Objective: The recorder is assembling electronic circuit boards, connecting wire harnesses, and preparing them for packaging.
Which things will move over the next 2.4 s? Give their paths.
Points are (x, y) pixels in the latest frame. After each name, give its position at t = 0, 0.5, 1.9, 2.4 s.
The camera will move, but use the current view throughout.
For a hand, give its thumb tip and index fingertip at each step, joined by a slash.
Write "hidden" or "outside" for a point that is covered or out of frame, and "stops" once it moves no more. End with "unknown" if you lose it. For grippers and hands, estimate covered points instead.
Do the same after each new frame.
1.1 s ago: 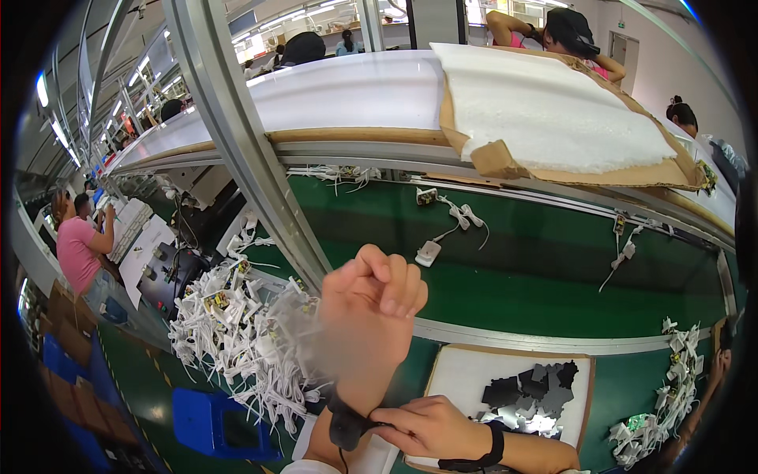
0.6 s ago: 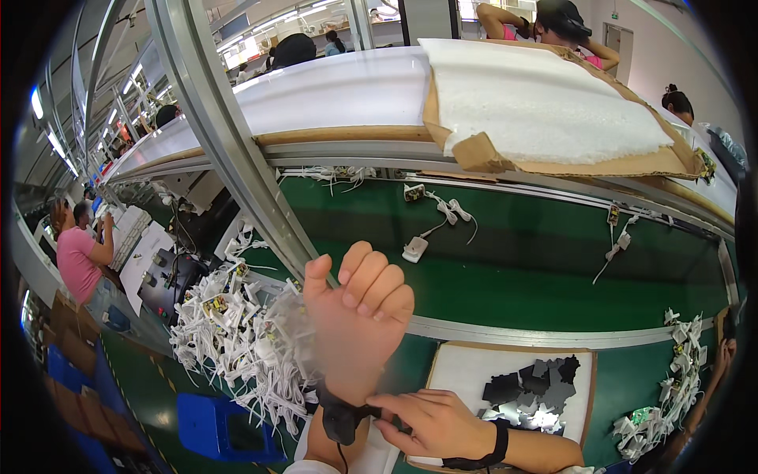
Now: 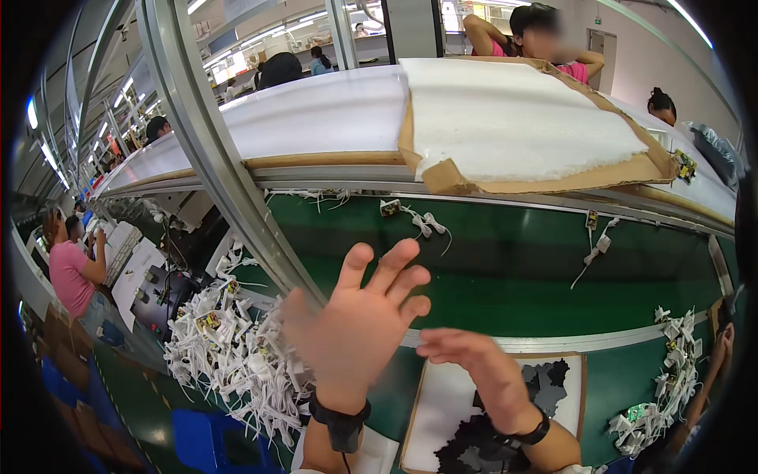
left hand: (290, 292)/(362, 255) (299, 299)/(369, 268) (316, 305)/(368, 305) (319, 305)/(370, 305)
right hand: (491, 399)/(440, 343) (589, 311)/(510, 319) (604, 312)/(518, 272) (602, 313)/(516, 281)

